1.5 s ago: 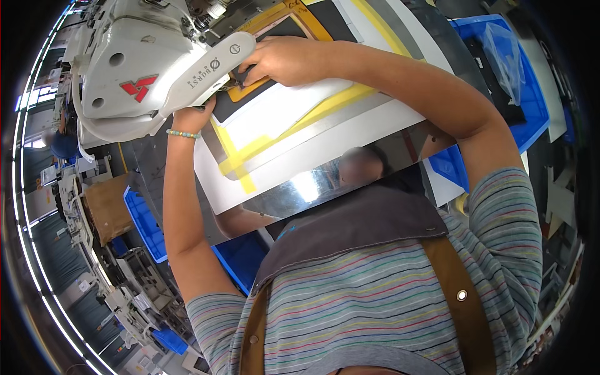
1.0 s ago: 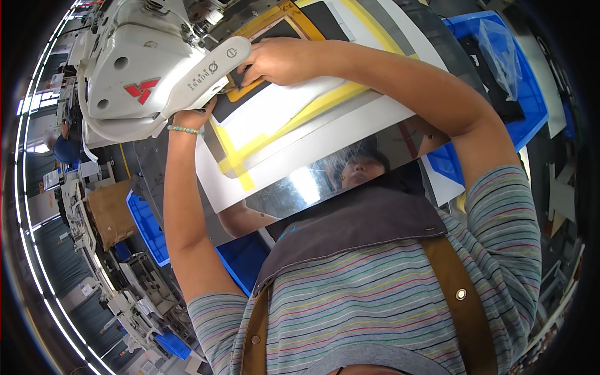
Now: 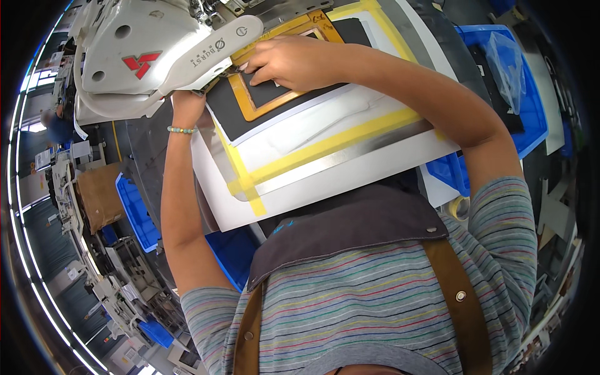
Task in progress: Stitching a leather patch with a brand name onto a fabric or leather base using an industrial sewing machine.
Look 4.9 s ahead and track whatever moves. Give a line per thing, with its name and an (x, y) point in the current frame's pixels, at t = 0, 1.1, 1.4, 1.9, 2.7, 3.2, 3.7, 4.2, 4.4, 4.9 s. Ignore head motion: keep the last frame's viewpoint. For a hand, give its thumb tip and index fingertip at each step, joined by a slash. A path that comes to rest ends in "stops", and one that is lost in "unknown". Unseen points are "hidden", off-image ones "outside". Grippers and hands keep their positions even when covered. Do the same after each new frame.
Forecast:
thin dark sewing thread: hidden outside outside (408, 62) (367, 121) (340, 99) outside outside outside outside
left hand: (204, 84)/(203, 68) (152, 95)/(146, 79) (136, 28)/(129, 8) (154, 2)/outside outside outside outside outside outside outside
right hand: (279, 78)/(257, 83) outside outside (415, 59)/(395, 41) (370, 118)/(368, 111) (338, 97)/(317, 95) outside outside outside outside

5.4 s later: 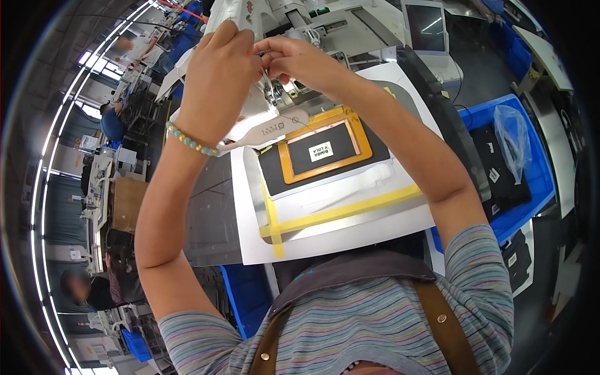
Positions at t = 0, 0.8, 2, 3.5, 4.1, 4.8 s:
thin dark sewing thread: (268, 77) (260, 67) (284, 75) (275, 140) (267, 146) (291, 141)
left hand: (251, 69)/(251, 67) (241, 74)/(249, 67) (238, 82)/(237, 79) (273, 155)/(270, 156) (267, 151)/(263, 160) (292, 164)/(292, 150)
right hand: (270, 70)/(249, 60) (270, 75)/(248, 62) (325, 78)/(324, 82) (281, 132)/(283, 133) (280, 142)/(277, 146) (309, 156)/(312, 158)

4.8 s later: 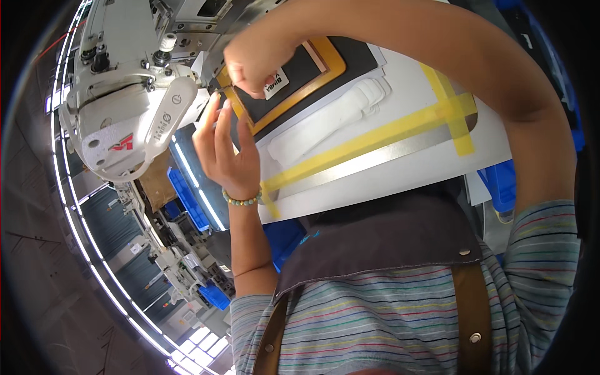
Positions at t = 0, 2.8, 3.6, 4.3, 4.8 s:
thin dark sewing thread: (228, 87) (230, 108) (233, 96) (220, 92) (217, 93)
left hand: (242, 115)/(228, 103) (231, 114)/(228, 115) (231, 106)/(226, 104) (219, 104)/(217, 104) (221, 108)/(218, 108)
right hand: (261, 93)/(267, 92) outside (241, 87)/(242, 84) (227, 82)/(225, 80) (221, 86)/(216, 88)

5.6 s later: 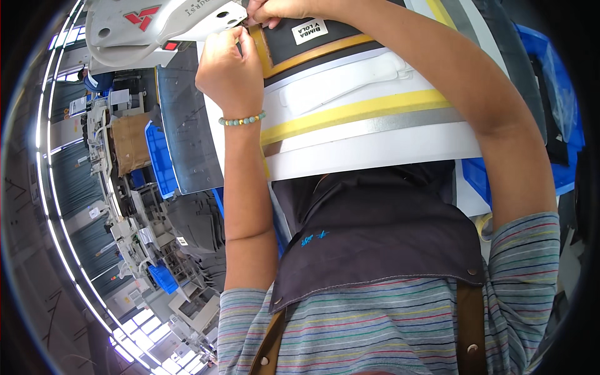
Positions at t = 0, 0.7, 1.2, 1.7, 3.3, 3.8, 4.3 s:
thin dark sewing thread: (246, 25) (250, 22) (244, 23) (244, 25) (247, 25) (255, 30) (258, 29)
left hand: (245, 32)/(243, 29) (234, 44)/(231, 44) (241, 35)/(239, 33) (243, 33)/(241, 32) (246, 34)/(246, 32) (253, 39)/(251, 35) (254, 38)/(250, 34)

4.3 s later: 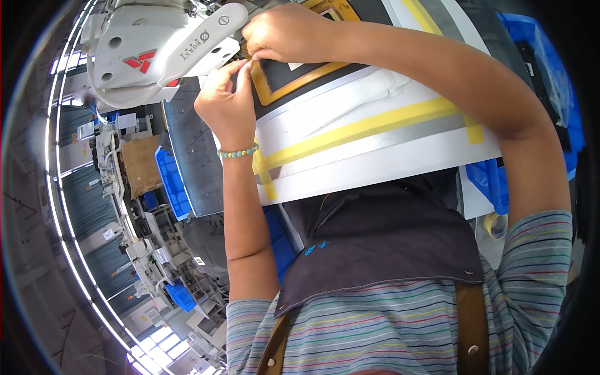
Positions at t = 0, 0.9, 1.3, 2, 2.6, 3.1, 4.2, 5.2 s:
thin dark sewing thread: (251, 60) (242, 56) (237, 56) (238, 55) (236, 57) (234, 55) (234, 58) (282, 40)
left hand: (249, 69)/(245, 65) (237, 64)/(236, 61) (233, 63)/(232, 62) (235, 62)/(233, 58) (236, 65)/(232, 60) (235, 62)/(232, 60) (240, 72)/(234, 59) (278, 71)/(278, 49)
right hand: (252, 59)/(263, 51) (266, 49)/(270, 46) (265, 48)/(269, 47) (265, 48)/(270, 46) (244, 52)/(229, 57) (245, 56)/(231, 56) (241, 60)/(236, 62) (312, 50)/(322, 48)

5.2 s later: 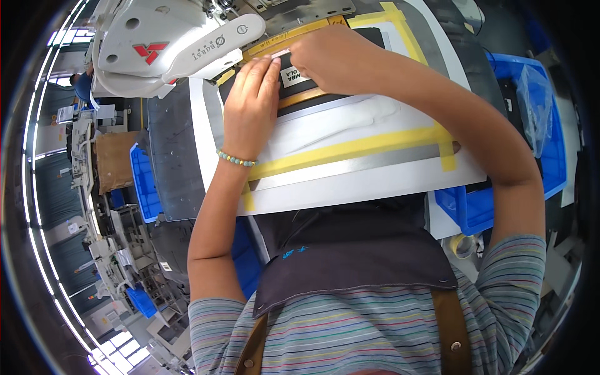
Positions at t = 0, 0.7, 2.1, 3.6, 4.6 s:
thin dark sewing thread: (283, 53) (266, 77) (282, 100) (274, 78) (272, 79)
left hand: (274, 83)/(279, 62) (265, 81)/(266, 84) (279, 107)/(275, 102) (271, 84)/(272, 83) (273, 84)/(277, 81)
right hand: (310, 68)/(319, 67) (358, 24)/(361, 24) outside/(454, 1) (510, 132)/(349, 98) (272, 77)/(272, 55)

